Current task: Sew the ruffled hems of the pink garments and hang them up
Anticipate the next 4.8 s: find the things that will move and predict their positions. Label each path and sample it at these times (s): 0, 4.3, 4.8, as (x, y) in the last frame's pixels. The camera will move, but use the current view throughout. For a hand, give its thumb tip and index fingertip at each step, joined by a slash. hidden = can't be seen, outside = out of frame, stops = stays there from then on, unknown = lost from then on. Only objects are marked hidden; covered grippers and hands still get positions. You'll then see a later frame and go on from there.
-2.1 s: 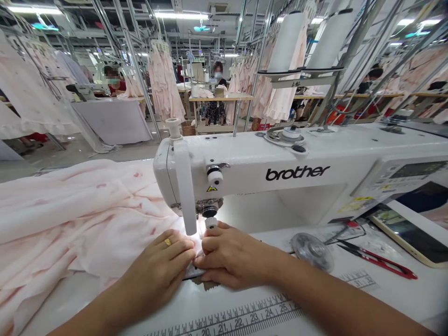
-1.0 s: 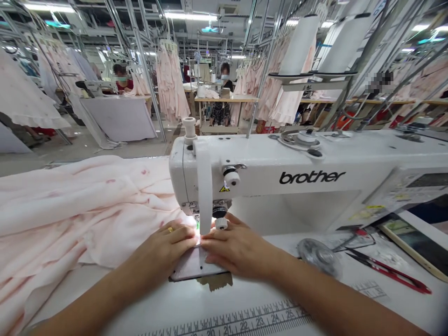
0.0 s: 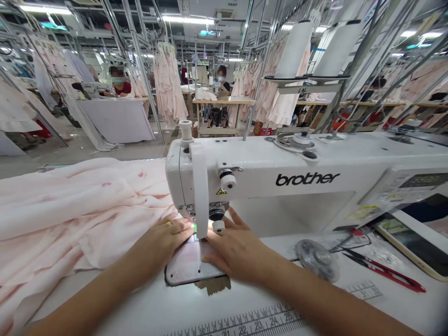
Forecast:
pale pink printed garment: (84, 217) outside outside
right hand: (202, 259)/(209, 245) outside (179, 308)/(176, 287)

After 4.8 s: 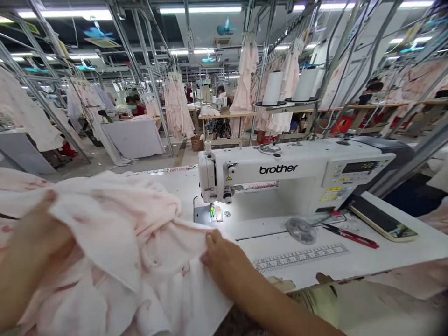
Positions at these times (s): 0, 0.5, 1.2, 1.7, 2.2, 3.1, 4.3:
pale pink printed garment: (115, 247) (131, 244) (147, 228) (151, 224) (146, 222) (137, 227) (141, 226)
right hand: (207, 254)/(204, 244) (231, 231)/(232, 255) (238, 244)/(235, 247) (235, 238)/(234, 228) (213, 239)/(217, 222) (219, 242)/(223, 246) (225, 233)/(225, 238)

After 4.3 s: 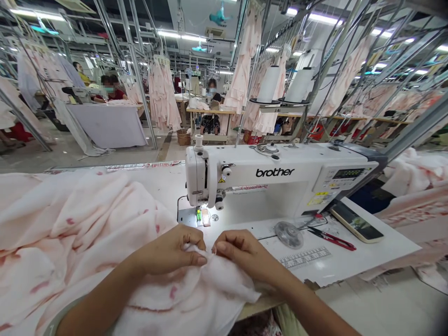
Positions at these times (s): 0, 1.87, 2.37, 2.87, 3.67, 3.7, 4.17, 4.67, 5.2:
pale pink printed garment: (104, 243) (123, 220) (123, 209) (128, 211) (120, 215) (122, 214) (127, 212) stops
right hand: (214, 246)/(213, 250) (206, 237)/(205, 238) (205, 236)/(200, 233) (209, 245)/(206, 246) (209, 240)/(214, 243) (210, 238)/(214, 242) (209, 265)/(216, 255) (204, 273)/(216, 256) (191, 285)/(188, 253)

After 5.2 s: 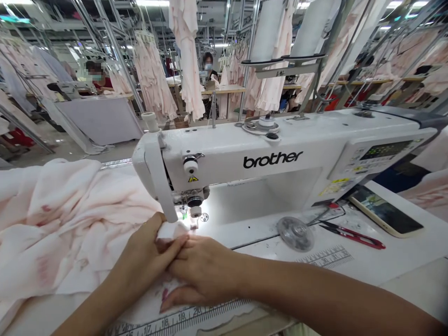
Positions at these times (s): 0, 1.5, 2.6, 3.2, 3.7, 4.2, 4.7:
pale pink printed garment: (76, 229) (95, 227) (69, 226) (72, 223) (65, 226) (68, 227) (63, 228)
left hand: (179, 234)/(169, 231) (176, 237)/(182, 244) (167, 234)/(186, 228) (174, 252)/(186, 250) (178, 244)/(180, 252) (180, 246)/(184, 254) (180, 238)/(183, 245)
right hand: (163, 314)/(165, 268) (194, 251)/(203, 248) (193, 236)/(194, 231) (191, 274)/(202, 261) (192, 263)/(196, 253) (193, 261)/(197, 252) (191, 254)/(191, 245)

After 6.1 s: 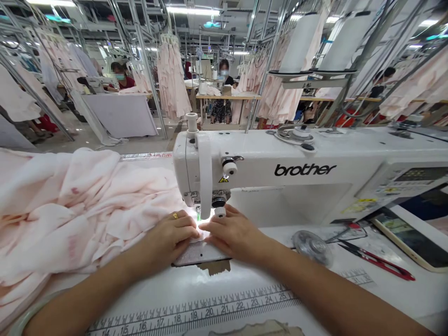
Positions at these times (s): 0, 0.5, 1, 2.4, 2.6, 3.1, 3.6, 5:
pale pink printed garment: (87, 210) (90, 208) (89, 209) (88, 209) (89, 208) (90, 206) (91, 205) (96, 204)
left hand: (192, 234)/(202, 241) (189, 233)/(196, 238) (189, 223)/(195, 229) (194, 225)/(197, 226) (194, 224)/(195, 225) (192, 222)/(198, 225) stops
right hand: (207, 236)/(202, 232) (204, 234)/(208, 239) (204, 224)/(206, 225) (204, 222)/(210, 228) (201, 229)/(202, 228) (200, 232)/(198, 226) (205, 231)/(210, 236) (208, 230)/(210, 232)

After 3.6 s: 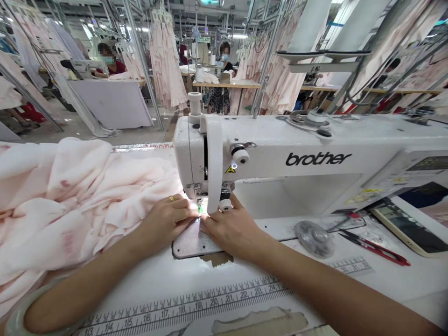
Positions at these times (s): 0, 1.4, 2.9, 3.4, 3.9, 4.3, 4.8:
left hand: (195, 215)/(201, 217) (192, 217)/(203, 217) (185, 206)/(196, 209) (186, 208)/(195, 216) (184, 208)/(195, 215) (189, 208)/(199, 211) (192, 222)/(205, 219)
right hand: (208, 223)/(212, 228) (211, 222)/(212, 224) (203, 223)/(209, 217) (205, 222)/(211, 218) (205, 224)/(212, 218) (206, 223)/(212, 218) (206, 225)/(208, 221)

